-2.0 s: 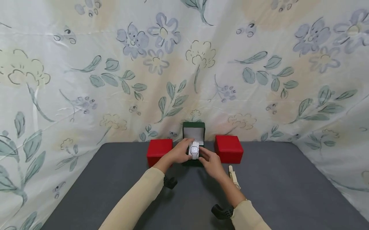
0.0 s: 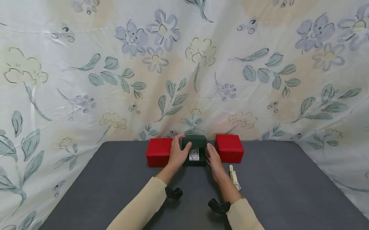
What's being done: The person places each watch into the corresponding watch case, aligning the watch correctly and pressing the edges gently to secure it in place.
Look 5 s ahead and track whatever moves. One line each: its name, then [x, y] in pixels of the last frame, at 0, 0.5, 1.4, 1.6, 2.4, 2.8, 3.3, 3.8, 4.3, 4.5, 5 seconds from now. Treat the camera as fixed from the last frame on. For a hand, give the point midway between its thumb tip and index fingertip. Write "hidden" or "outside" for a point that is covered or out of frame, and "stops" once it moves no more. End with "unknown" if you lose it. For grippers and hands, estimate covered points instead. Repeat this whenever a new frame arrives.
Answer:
white watch cushion: hidden hidden hidden hidden [230, 153] [231, 154] [231, 153] [231, 145] [215, 163] [216, 165] [218, 169]
left hand: [189, 141] [190, 152] [225, 146] [224, 147] [224, 137] [231, 153] [231, 155] [234, 145] [217, 160] [219, 163] [221, 168]
right hand: [209, 145] [204, 149] [244, 148] [243, 152] [243, 153] [242, 154] [241, 155] [241, 155] [242, 152] [247, 148] [234, 180]

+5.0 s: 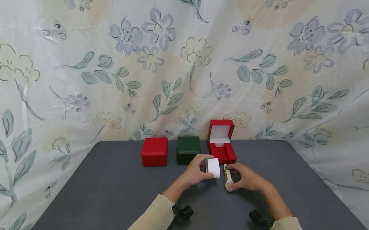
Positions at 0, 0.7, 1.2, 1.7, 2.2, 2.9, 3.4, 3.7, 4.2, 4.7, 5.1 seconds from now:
cream-strap gold watch: [229, 185] [230, 173] [231, 179] [224, 170] [220, 156] [218, 154] [215, 151] [213, 150] [214, 157] [221, 162] [220, 163]
white watch cushion: [213, 168] [215, 177] [218, 178] [214, 166] [210, 158] [210, 157] [207, 155] [206, 153] [208, 155] [216, 160] [216, 160]
left hand: [216, 167] [217, 174] [221, 177] [215, 166] [210, 156] [209, 154] [206, 152] [206, 152] [210, 154] [214, 157] [216, 159]
right hand: [228, 178] [227, 173] [226, 168] [225, 162] [224, 160] [222, 157] [218, 158] [217, 157] [218, 158] stops

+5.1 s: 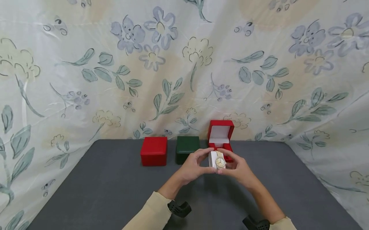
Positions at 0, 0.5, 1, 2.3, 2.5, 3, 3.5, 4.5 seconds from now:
cream-strap gold watch: [220, 163] [220, 163] [220, 160] [225, 149] [223, 150] [223, 150] [223, 150] hidden
white watch cushion: [216, 160] [218, 161] [219, 162] [223, 149] [222, 151] [222, 152] [223, 153] hidden
left hand: [216, 159] [218, 160] [219, 160] [225, 150] [225, 154] [222, 150] [215, 121] unknown
right hand: [220, 160] [220, 160] [222, 158] [226, 148] [225, 150] [226, 149] [232, 154] unknown

